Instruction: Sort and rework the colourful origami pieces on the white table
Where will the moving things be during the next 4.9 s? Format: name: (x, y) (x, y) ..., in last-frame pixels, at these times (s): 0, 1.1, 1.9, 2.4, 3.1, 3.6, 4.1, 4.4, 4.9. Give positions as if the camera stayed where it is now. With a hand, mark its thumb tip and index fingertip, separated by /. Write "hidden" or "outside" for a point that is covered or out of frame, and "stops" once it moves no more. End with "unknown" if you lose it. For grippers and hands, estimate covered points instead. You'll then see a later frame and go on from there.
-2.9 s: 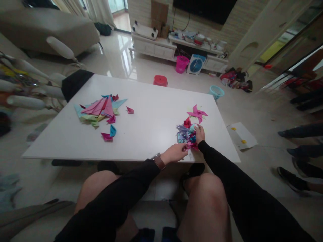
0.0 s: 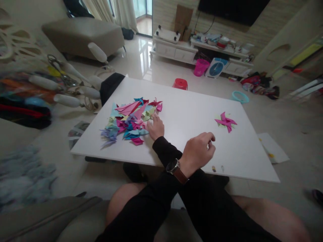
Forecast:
pink and green paper pinwheels: (226, 122) hidden (145, 94) (137, 110) stops
light blue paper crane: (138, 133) (138, 133) (138, 133) (138, 133) (138, 133) (137, 132) (175, 144) (204, 153) (208, 152)
left hand: (211, 144)/(215, 143) (211, 147)/(215, 148) (191, 124)/(195, 123) (173, 113)/(176, 112) (180, 116)/(183, 116) (187, 118)/(190, 118) (190, 121)/(195, 120) (198, 140)/(201, 139) (207, 149)/(208, 149)

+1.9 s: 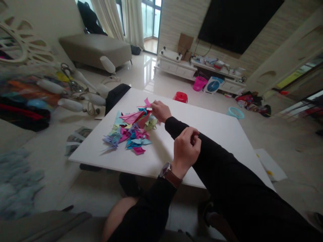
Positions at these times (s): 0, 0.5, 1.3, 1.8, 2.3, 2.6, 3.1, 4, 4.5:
pink and green paper pinwheels: (149, 106) (140, 120) stops
light blue paper crane: (141, 142) (141, 142) (141, 142) (139, 142) (177, 156) (206, 167) (211, 166) (200, 160) (192, 162)
left hand: (195, 138)/(199, 137) (179, 126)/(182, 126) (185, 130)/(188, 130) (191, 132)/(194, 132) (194, 134)/(198, 134) (200, 153)/(203, 152) (208, 163)/(209, 163) (194, 157)/(194, 158) (185, 159)/(185, 159)
right hand: (154, 110)/(152, 110) (130, 128)/(129, 126) (143, 124)/(145, 121) (145, 144)/(142, 141) (188, 142)/(189, 144) (209, 159)/(209, 161) (213, 156)/(213, 159) (213, 160)/(210, 158) (209, 164)/(207, 165)

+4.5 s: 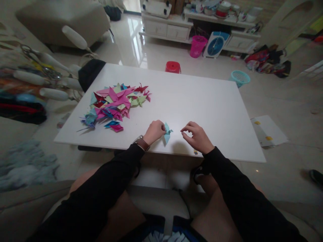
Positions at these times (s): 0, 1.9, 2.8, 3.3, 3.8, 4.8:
lavender paper crane: (89, 121) hidden (168, 127) (172, 131) (177, 130) (170, 132)
right hand: (183, 133)/(181, 134) (181, 136)/(180, 138) (183, 130)/(182, 133) (178, 131)/(177, 130) (182, 130)/(181, 131) (176, 130)/(174, 128)

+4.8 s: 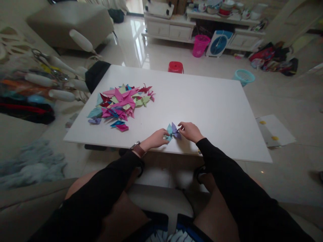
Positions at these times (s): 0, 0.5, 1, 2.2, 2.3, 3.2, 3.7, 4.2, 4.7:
left hand: (167, 142)/(170, 137) (163, 136)/(163, 135) unknown
right hand: (180, 130)/(178, 127) (184, 131)/(181, 127) (187, 131)/(185, 129) (176, 133)/(177, 134) (175, 134)/(177, 135) (180, 141)/(182, 144) (179, 140)/(180, 142) (178, 140)/(180, 143) (179, 144)/(182, 144)

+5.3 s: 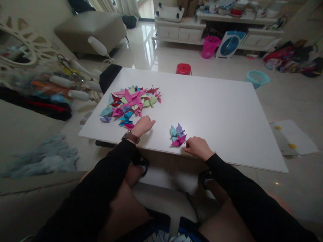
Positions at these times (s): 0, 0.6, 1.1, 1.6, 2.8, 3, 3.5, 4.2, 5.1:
light pink paper crane: (139, 112) (150, 114) (163, 117) (184, 133) (189, 134) (189, 133) (186, 129) stops
right hand: (186, 148)/(189, 148) (188, 146)/(189, 147) (191, 133)/(191, 135) (184, 130)/(184, 131) (191, 133)/(192, 134) (194, 132)/(194, 135) (194, 130)/(194, 133) (186, 133)/(191, 123) (185, 133)/(198, 116)

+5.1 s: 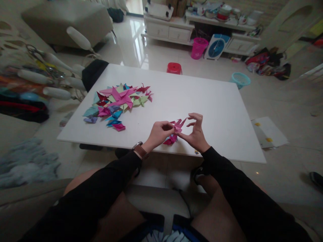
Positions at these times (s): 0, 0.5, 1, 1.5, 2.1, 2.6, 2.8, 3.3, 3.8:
light pink paper crane: (178, 126) (178, 125) (179, 125) (179, 126) (180, 127) (180, 129) (182, 125) (182, 133) (179, 133)
left hand: (178, 130)/(175, 130) (177, 128)/(175, 129) (179, 129)/(176, 129) (182, 131)/(177, 133) (182, 132)/(177, 133) (178, 130)/(177, 129) (175, 129)/(174, 123) (163, 123)/(164, 116) (162, 123)/(163, 117)
right hand: (176, 132)/(188, 115) (180, 134)/(185, 122) (183, 129)/(183, 132) (182, 132)/(178, 132) (181, 132)/(177, 133) (183, 127)/(183, 124) (185, 125)/(185, 125) (185, 130)/(183, 132) (183, 132)/(183, 134)

